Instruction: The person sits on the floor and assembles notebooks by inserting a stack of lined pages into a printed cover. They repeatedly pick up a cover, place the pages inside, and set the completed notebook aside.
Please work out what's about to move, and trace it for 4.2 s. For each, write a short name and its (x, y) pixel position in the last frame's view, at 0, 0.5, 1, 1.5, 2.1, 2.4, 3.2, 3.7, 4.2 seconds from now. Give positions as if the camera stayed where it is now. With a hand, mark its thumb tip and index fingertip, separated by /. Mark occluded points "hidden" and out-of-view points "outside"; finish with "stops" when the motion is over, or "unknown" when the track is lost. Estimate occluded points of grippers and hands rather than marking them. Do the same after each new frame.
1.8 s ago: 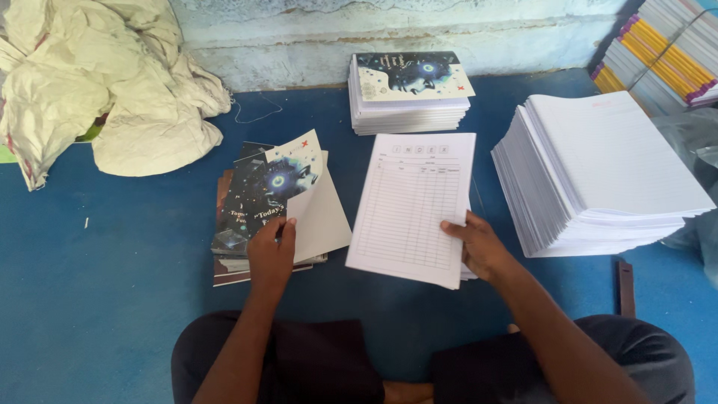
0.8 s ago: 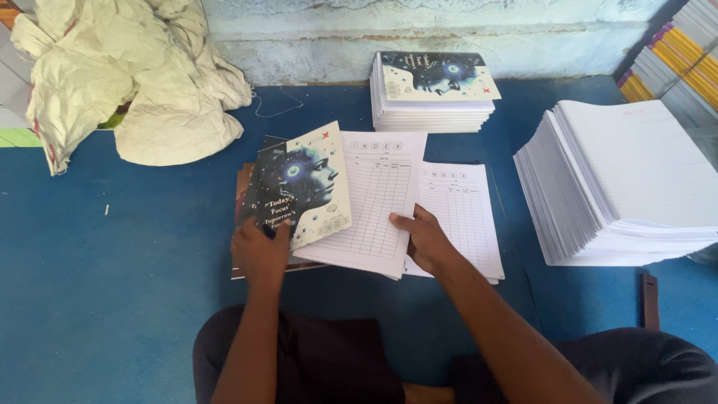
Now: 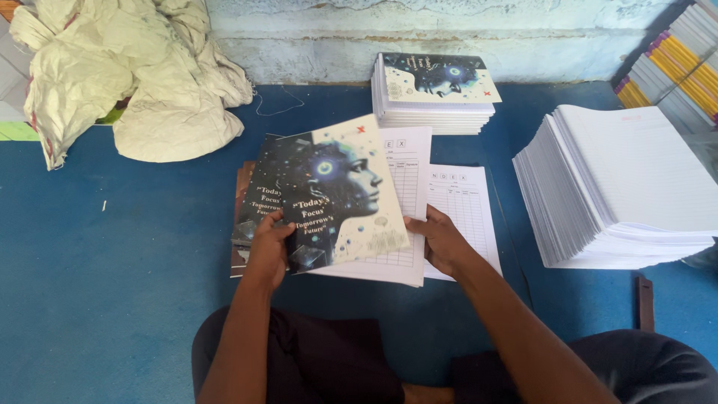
printed notebook cover with blue face: (339, 196) (359, 208) (379, 213) (388, 219) (390, 220) (393, 217) (387, 219) (388, 221) (394, 222)
page bundle with index front: (376, 206) (378, 211) (387, 217) hidden hidden hidden hidden hidden hidden
left hand: (291, 224)/(290, 210) (304, 216)/(316, 214) (320, 217)/(335, 215) (328, 220)/(341, 220) (330, 222)/(345, 218) (338, 221)/(351, 216) (341, 225)/(349, 220) (342, 226)/(350, 221) (346, 221)/(354, 217)
right hand: (406, 218)/(400, 205) (410, 228)/(403, 212) (421, 239)/(413, 221) (423, 242)/(417, 224) (424, 244)/(416, 226) (428, 239)/(419, 230) (425, 245)/(421, 226) (433, 242)/(441, 223) (434, 246)/(429, 231)

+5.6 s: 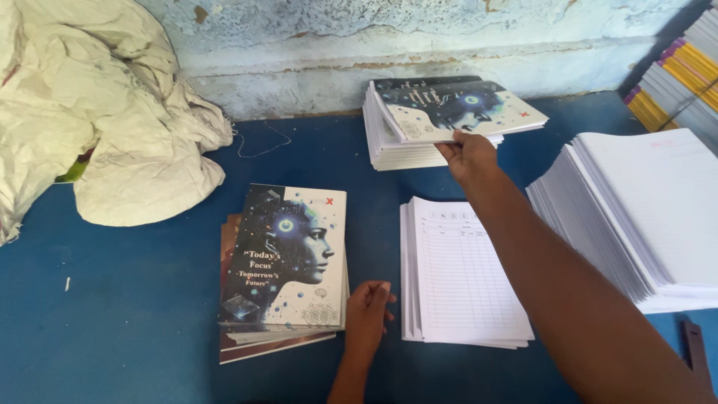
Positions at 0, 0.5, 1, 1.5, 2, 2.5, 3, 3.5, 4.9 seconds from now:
printed notebook cover with blue face: (458, 109) (446, 116) (438, 105) stops
left hand: (386, 286)/(391, 288) (385, 286)/(382, 281) (387, 286)/(382, 280) (385, 285)/(385, 282) (392, 288)/(389, 301) (426, 323)/(429, 301) (432, 344)/(436, 315) (423, 327)/(424, 323) (441, 339)/(433, 326)
right hand: (458, 132)/(452, 132) (439, 139)/(435, 139) (429, 131)/(427, 141) (431, 118)/(439, 146) (455, 163)/(458, 183) (470, 243)/(488, 237) (500, 297)/(527, 286) (510, 290)/(527, 298) (627, 232)/(646, 209)

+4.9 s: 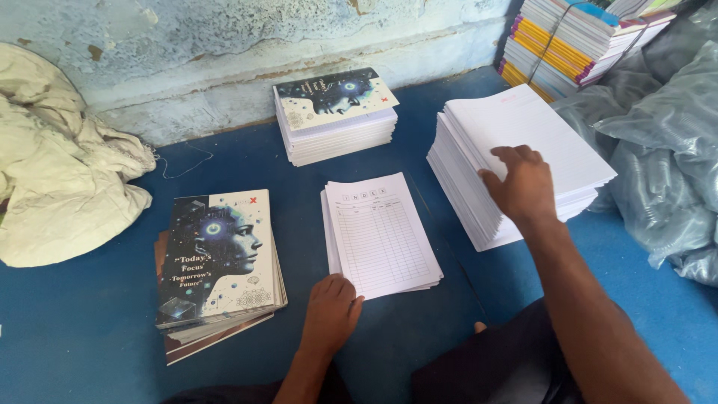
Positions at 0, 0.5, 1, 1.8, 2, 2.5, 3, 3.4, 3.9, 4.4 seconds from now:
bundle of lined pages: (527, 143) (530, 144) (525, 149) (494, 168) (487, 174) (477, 179) (457, 186) (421, 191) (400, 198) (412, 184)
left hand: (362, 299)/(353, 289) (359, 299)/(352, 292) (363, 297)/(355, 290) (375, 281)/(371, 267) (409, 242)/(411, 235) (448, 182)/(453, 191) (435, 211)/(429, 192) (392, 226)/(385, 203) (361, 235)/(357, 214) (397, 269)/(394, 260)
right hand: (484, 174)/(495, 152) (500, 179)/(505, 166) (499, 181)/(507, 172) (470, 193)/(480, 183) (461, 198)/(472, 189) (449, 207)/(457, 200) (472, 206)/(470, 189) (461, 205)/(499, 171) (441, 218)/(441, 206) (448, 208)/(449, 199)

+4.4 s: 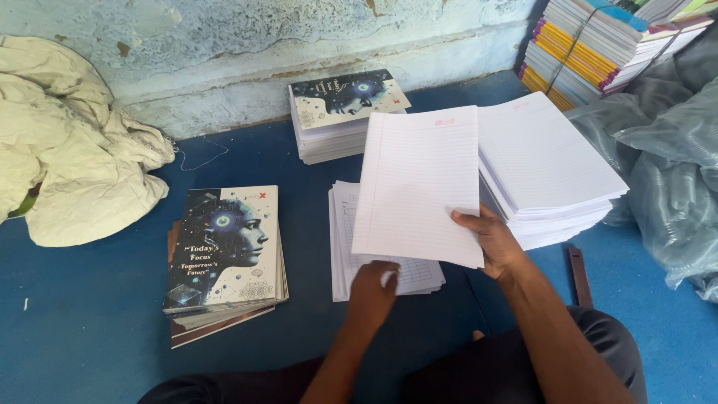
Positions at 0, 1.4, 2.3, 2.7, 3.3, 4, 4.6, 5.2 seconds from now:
bundle of lined pages: (422, 185) (421, 188) (404, 219) (406, 220) (383, 226) hidden hidden hidden
folded index sheet: (381, 245) (370, 256) (338, 237) (362, 232) (371, 229) (364, 225) stops
left hand: (398, 271)/(397, 262) (363, 258)/(361, 276) (323, 256)/(334, 249) (308, 252)/(325, 251) (325, 237)/(339, 234) (318, 225)/(335, 221) (317, 223)/(333, 220) (330, 228)/(340, 227)
right hand: (452, 212)/(455, 203) (449, 215)/(453, 203) (426, 237)/(432, 227) (420, 239)/(424, 226) (414, 240)/(411, 224) (415, 245)/(408, 224) (414, 248)/(406, 225) (413, 253)/(404, 231)

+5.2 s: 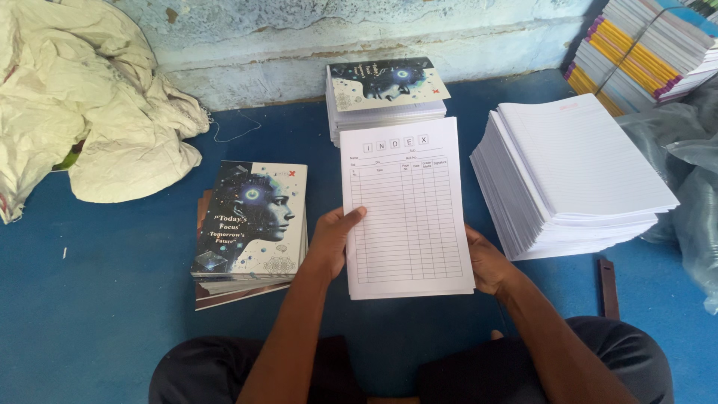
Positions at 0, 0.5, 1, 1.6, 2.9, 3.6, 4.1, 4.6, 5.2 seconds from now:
bundle of lined pages: hidden hidden (445, 215) hidden hidden hidden hidden hidden (347, 222)
folded index sheet: (406, 208) (407, 203) (438, 208) (419, 209) (402, 218) (404, 221) (404, 220) (399, 225) (347, 221)
left hand: (360, 210)/(369, 211) (378, 210)/(381, 201) (410, 227)/(412, 214) (387, 219)/(389, 209) (307, 247)/(303, 235) (288, 284)/(286, 254) (293, 278)/(289, 263) (272, 242)/(265, 250) (272, 239)/(268, 243)
right hand: (440, 243)/(433, 221) (447, 223)/(431, 231) (438, 233)/(431, 221) (440, 234)/(432, 223) (433, 246)/(429, 229) (433, 246)/(431, 229) (433, 247)/(432, 230) (427, 249)/(429, 232) (370, 240)/(371, 225)

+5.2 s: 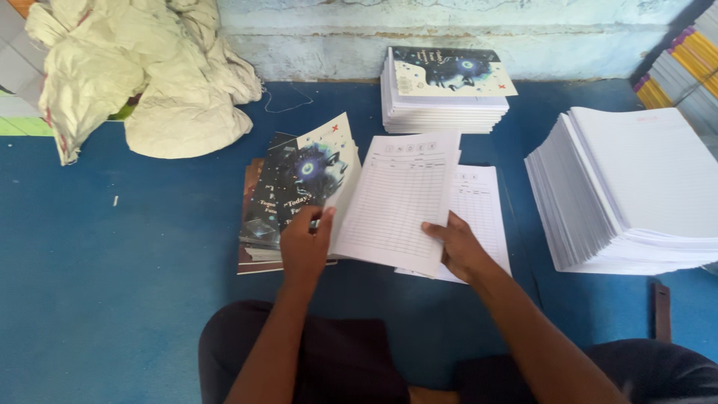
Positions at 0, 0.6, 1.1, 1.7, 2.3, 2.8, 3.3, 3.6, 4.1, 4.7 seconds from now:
bundle of lined pages: (401, 205) (367, 194) (369, 196) (367, 204) hidden hidden hidden hidden hidden hidden
folded index sheet: (401, 204) (366, 193) (373, 194) (370, 201) hidden hidden hidden hidden hidden hidden
printed notebook cover with blue face: (314, 183) (313, 186) (341, 192) (352, 199) (361, 205) (367, 207) (369, 204) (369, 202) (369, 207) (375, 216)
left hand: (332, 211)/(326, 215) (290, 215)/(264, 207) (290, 222)/(289, 204) (295, 204)/(313, 202) (307, 203)/(324, 204) (315, 205)/(328, 206) (324, 207)/(336, 204) (325, 208)/(336, 204) (334, 213)/(338, 210) (340, 216)/(344, 211)
right hand: (424, 225)/(423, 211) (390, 215)/(388, 202) (395, 218)/(392, 201) (401, 232)/(393, 210) (404, 238)/(398, 217) (410, 237)/(401, 219) (408, 237)/(398, 223) (406, 235)/(398, 225) (413, 227)/(406, 214) (423, 222)/(418, 212)

